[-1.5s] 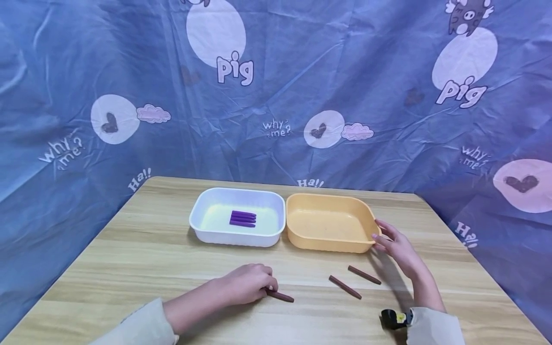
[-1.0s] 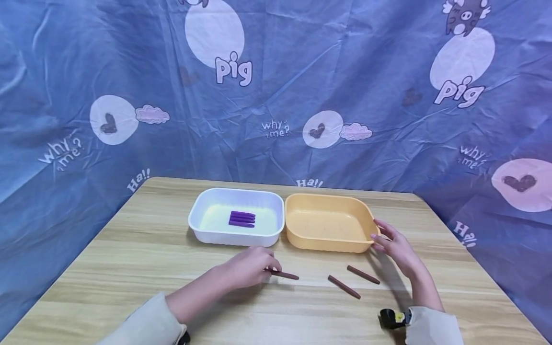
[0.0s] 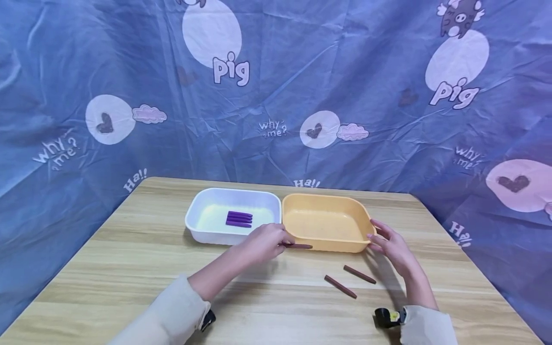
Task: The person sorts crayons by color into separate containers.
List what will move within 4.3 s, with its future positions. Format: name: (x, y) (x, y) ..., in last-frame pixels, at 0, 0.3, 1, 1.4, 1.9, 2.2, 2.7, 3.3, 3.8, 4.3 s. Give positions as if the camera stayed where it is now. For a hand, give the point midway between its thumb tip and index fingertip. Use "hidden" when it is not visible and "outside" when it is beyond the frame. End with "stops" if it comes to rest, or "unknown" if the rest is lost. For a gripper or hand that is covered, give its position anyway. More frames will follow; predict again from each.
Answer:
brown crayon: (298, 246) (301, 239) (308, 217) (311, 211) (314, 213) (314, 214) stops
left hand: (294, 249) (298, 241) (306, 219) (310, 213) (314, 213) (314, 215) (314, 218) (314, 218) (332, 219) (344, 258)

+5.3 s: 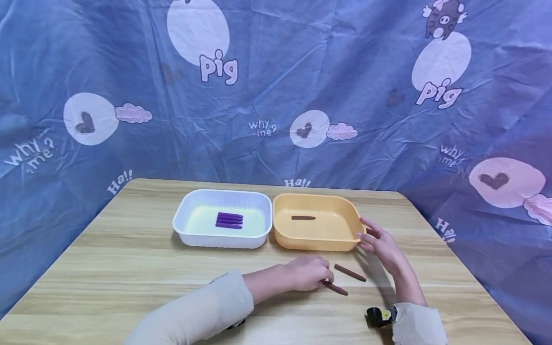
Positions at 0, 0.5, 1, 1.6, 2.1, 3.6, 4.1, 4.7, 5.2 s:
brown crayon: (333, 287) (331, 276) (328, 245) (309, 216) (306, 213) (304, 221) stops
left hand: (333, 290) (330, 278) (328, 245) (309, 216) (306, 213) (305, 222) (305, 222) (309, 220) (335, 237)

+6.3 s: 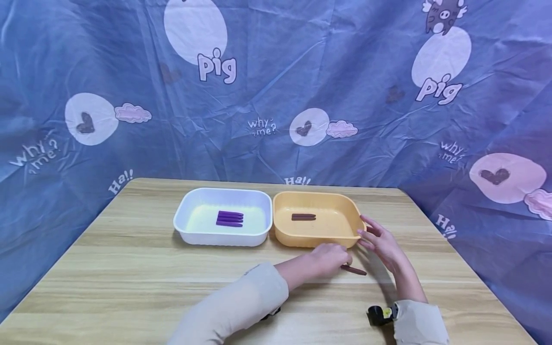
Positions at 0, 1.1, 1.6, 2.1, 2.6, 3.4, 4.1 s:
brown crayon: (352, 269) (343, 253) (335, 230) (319, 212) (311, 210) (306, 215) (307, 215)
left hand: (349, 271) (345, 253) (333, 231) (322, 216) (311, 212) (305, 222) (306, 222)

